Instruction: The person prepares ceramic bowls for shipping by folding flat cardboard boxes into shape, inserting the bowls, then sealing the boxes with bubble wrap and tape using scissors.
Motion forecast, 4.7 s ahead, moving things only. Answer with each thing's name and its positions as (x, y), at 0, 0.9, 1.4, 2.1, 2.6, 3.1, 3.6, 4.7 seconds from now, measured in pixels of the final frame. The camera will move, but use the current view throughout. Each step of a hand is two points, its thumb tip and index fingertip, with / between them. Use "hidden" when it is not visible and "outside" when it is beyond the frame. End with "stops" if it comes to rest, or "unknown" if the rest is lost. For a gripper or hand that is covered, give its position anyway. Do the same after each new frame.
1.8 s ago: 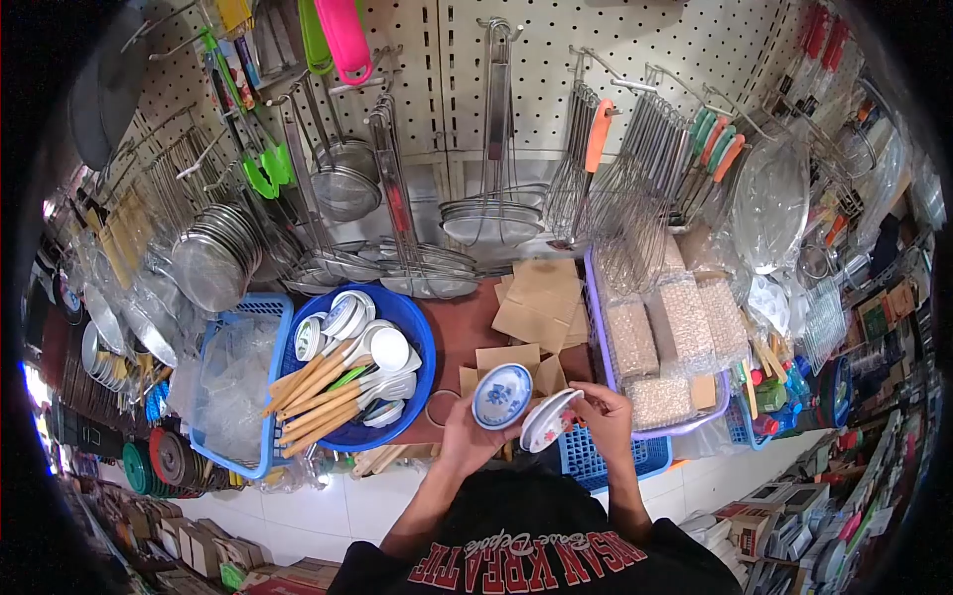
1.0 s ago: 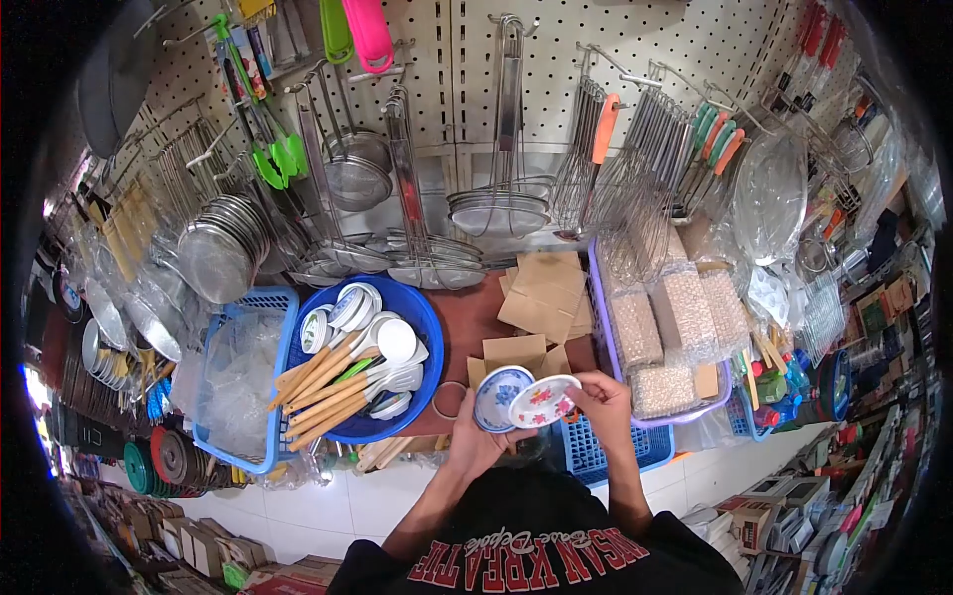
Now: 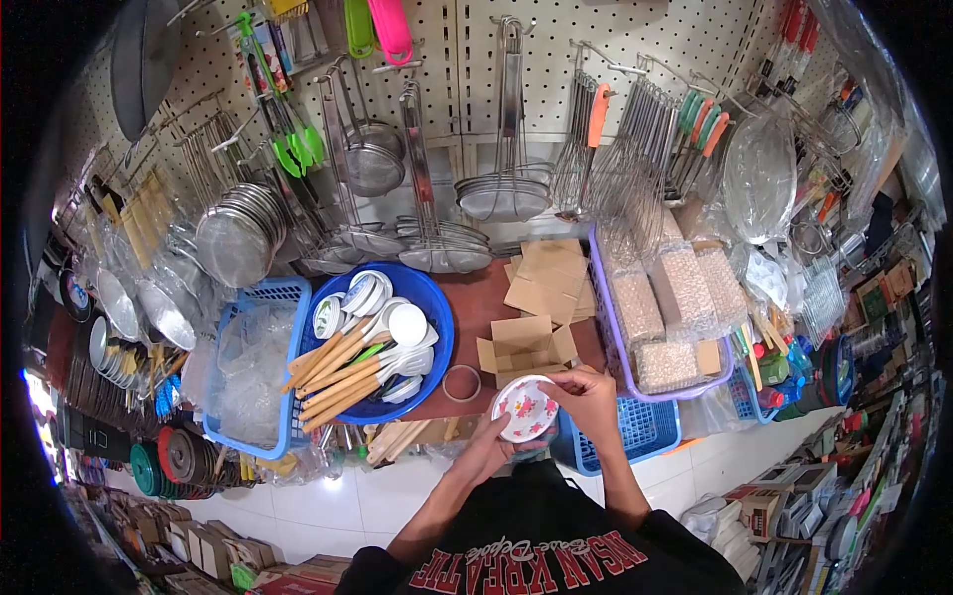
red floral ceramic bowl: (524, 408) (534, 359) (537, 348) (528, 368) (529, 358) (529, 358) (529, 358) hidden
left hand: (504, 404)/(528, 393) (487, 363)/(507, 343) (500, 351)/(508, 336) (505, 370)/(505, 358) (499, 370)/(486, 342) (511, 389)/(504, 357) (510, 386)/(502, 360) (502, 373)/(497, 352)
right hand: (542, 388)/(545, 379) (576, 359)/(566, 340) (565, 351)/(565, 340) (548, 369)/(551, 359) (560, 352)/(567, 329) (555, 371)/(560, 352) (565, 366)/(556, 355) (557, 368)/(555, 353)

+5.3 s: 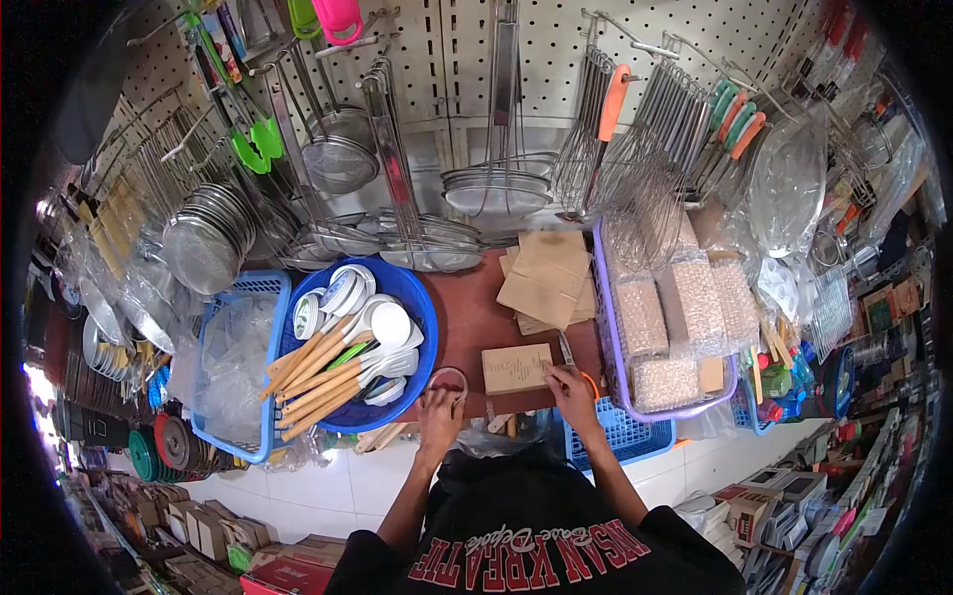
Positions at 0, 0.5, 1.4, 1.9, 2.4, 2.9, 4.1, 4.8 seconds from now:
clear tape roll: (447, 387) (481, 389) (496, 394) (487, 396) (495, 411) (497, 420) (495, 423) (472, 412)
orange-handled scissors: (575, 369) (575, 369) (575, 369) (575, 369) (575, 369) (575, 369) (575, 369) (567, 400)
left hand: (464, 403)/(457, 395) (482, 414)/(479, 401) (509, 431)/(504, 421) (506, 426)/(502, 416) (514, 436)/(510, 426) (507, 434)/(500, 393) (510, 421)/(513, 408) (482, 404)/(487, 401)
right hand: (549, 379)/(547, 363) (549, 376)/(547, 359) (512, 422)/(502, 405) (513, 412)/(512, 394) (525, 415)/(528, 410) (523, 417)/(522, 414) (539, 405)/(536, 401) (565, 415)/(574, 397)

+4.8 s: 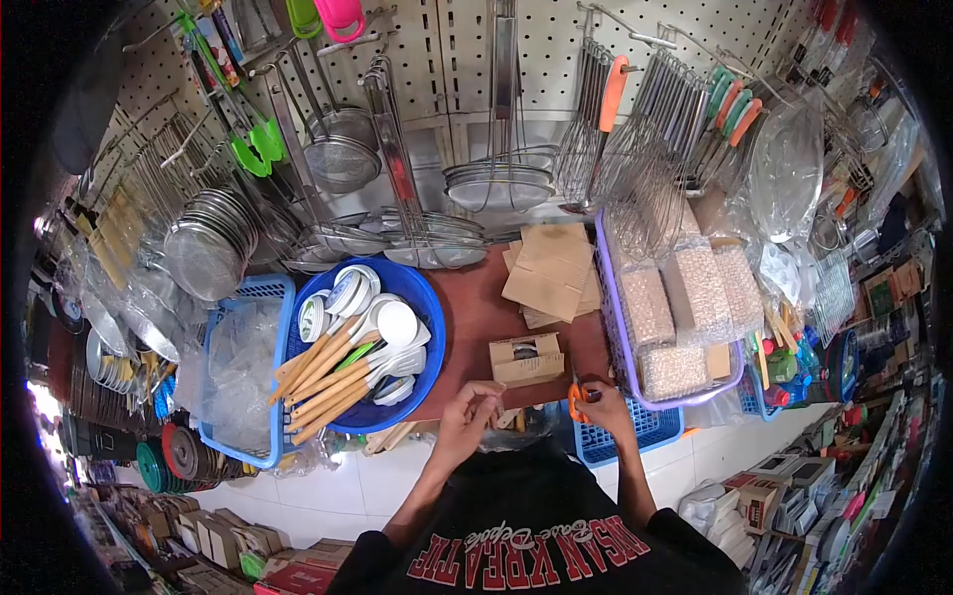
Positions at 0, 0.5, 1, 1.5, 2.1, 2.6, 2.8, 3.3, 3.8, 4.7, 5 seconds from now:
clear tape roll: (484, 406) (476, 401) (466, 411) (474, 416) (472, 399) (449, 385) stops
orange-handled scissors: (576, 391) (567, 423) (535, 434) (535, 442) (576, 390) (584, 374) (581, 370) (582, 361) stops
left hand: (493, 399)/(498, 395) (456, 381)/(464, 387) (453, 395)/(459, 402) (470, 404)/(474, 405) (489, 408)/(462, 371) (496, 411)/(475, 369) (494, 411)/(473, 367) (524, 411)/(489, 363) (538, 410)/(508, 356) (500, 369)/(498, 357) (497, 374)/(497, 362)
right hand: (575, 407)/(583, 389) (576, 451)/(580, 406) (554, 449)/(542, 411) (545, 453)/(536, 419) (582, 409)/(585, 387) (585, 387)/(591, 374) (584, 384)/(590, 371) (558, 397)/(556, 392) (545, 402)/(545, 393) (549, 394)/(549, 390) (542, 381)/(544, 378)

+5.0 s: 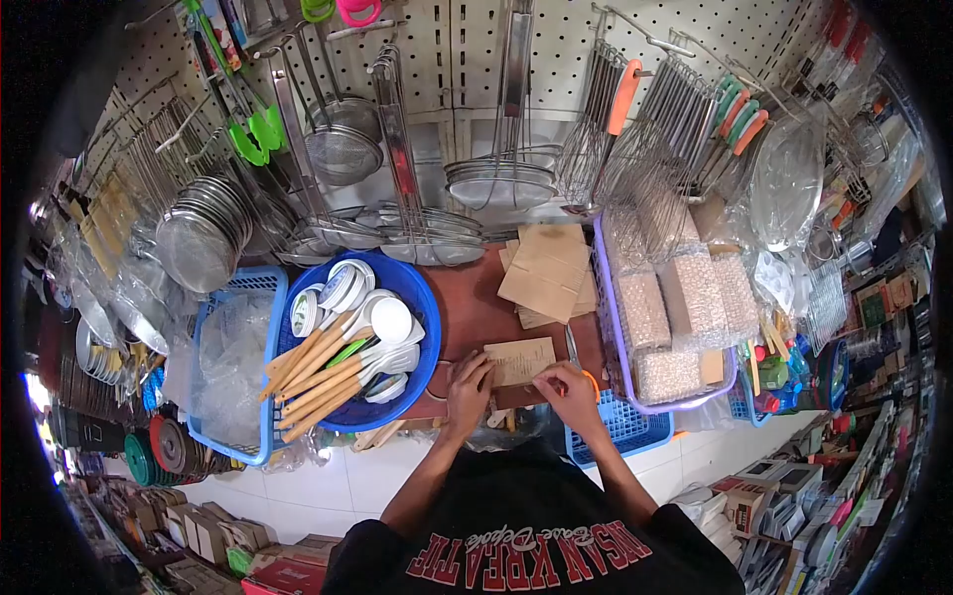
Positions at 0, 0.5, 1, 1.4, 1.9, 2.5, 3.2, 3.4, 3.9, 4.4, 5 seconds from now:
small cardboard box: (520, 363) (516, 367) (514, 365) (516, 365) (519, 366) (513, 365) (524, 393) (528, 400) (486, 428) (299, 433) (274, 388)
left hand: (492, 374)/(492, 362) (490, 375)/(490, 362) (491, 382)/(496, 370) (491, 382)/(497, 371) (498, 385)/(500, 370) (494, 410)/(489, 403) (512, 411)/(510, 408) (515, 417)/(507, 410) (464, 442)/(446, 425) (270, 462)/(258, 431) (220, 369)/(217, 366)
right hand: (538, 383)/(540, 380) (502, 362)/(505, 355) (502, 360)/(507, 351) (502, 353)/(511, 342) (499, 359)/(495, 339) (511, 343)/(521, 331) (535, 374)/(540, 363) (543, 382)/(543, 364) (501, 425)/(487, 383) (303, 423)/(300, 386) (270, 386)/(281, 354)

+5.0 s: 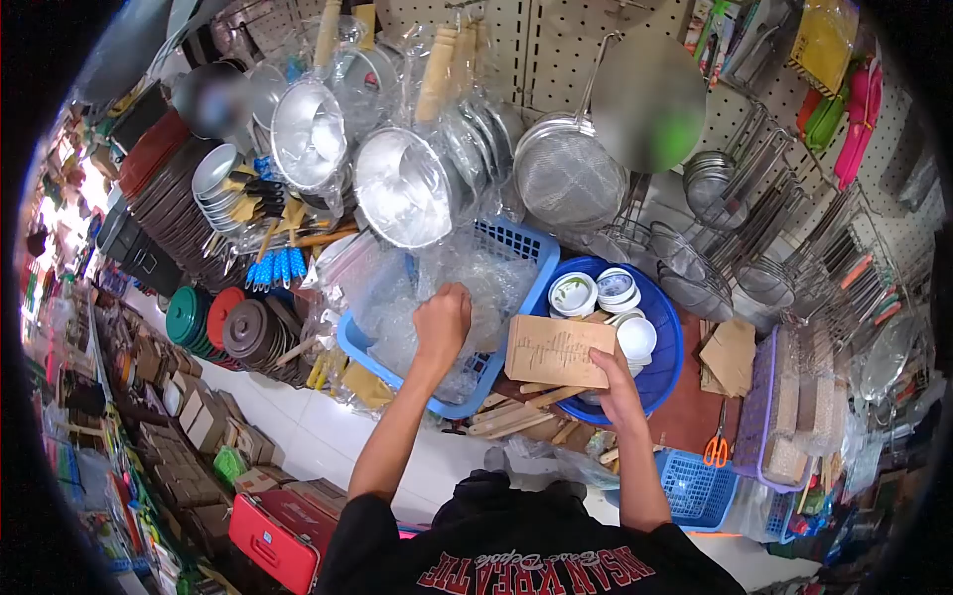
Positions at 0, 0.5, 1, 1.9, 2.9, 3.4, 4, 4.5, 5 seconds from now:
small cardboard box: (561, 351) (645, 362) (749, 415) (719, 426) (689, 421) (684, 422) (688, 422) (686, 422) (698, 422)
bubble wrap sheet: (454, 290) (538, 316) (680, 368) (701, 375) stops
left hand: (465, 299)/(460, 294) (552, 396)/(549, 391) (687, 446)/(689, 440) (679, 444)/(677, 435) (653, 436)/(661, 400) (649, 443)/(654, 399) (645, 444)/(654, 398) (652, 443)/(664, 395) (674, 453)/(687, 418)
right hand: (593, 351)/(591, 324) (676, 373)/(663, 348) (775, 434)/(761, 415) (735, 434)/(731, 420) (708, 421)/(703, 405) (704, 421)/(700, 405) (707, 422)/(704, 408) (703, 423)/(703, 408) (710, 427)/(717, 416)

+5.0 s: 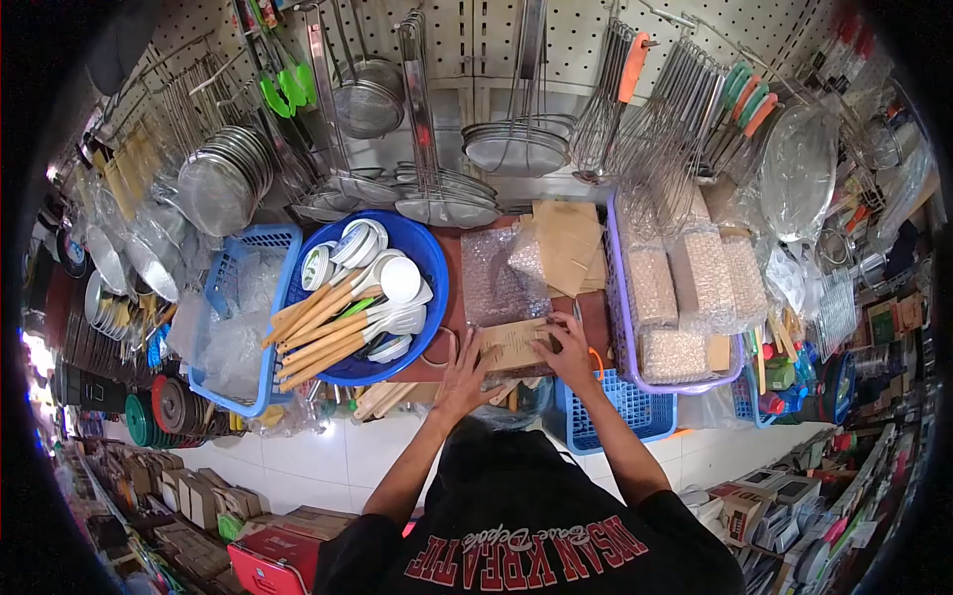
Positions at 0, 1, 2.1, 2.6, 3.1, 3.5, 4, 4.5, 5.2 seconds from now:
small cardboard box: (515, 345) (514, 345) (513, 344) (515, 344) (516, 359) (517, 360) (518, 365) (517, 359) (519, 343)
bubble wrap sheet: (506, 289) (506, 287) (504, 288) (505, 287) (511, 306) stops
left hand: (503, 388)/(495, 344) (495, 375)/(497, 347) (498, 374)/(496, 347) (498, 376)/(495, 349) (498, 391)/(493, 354) (501, 372)/(496, 338) (518, 325)/(515, 324) (519, 310)/(513, 313) (531, 359)/(524, 325)
right hand: (534, 345)/(541, 330) (542, 372)/(532, 336) (538, 368)/(531, 336) (542, 367)/(531, 333) (542, 387)/(534, 343) (542, 388)/(535, 341) (545, 389)/(534, 344) (543, 376)/(532, 333) (543, 360)/(535, 340)

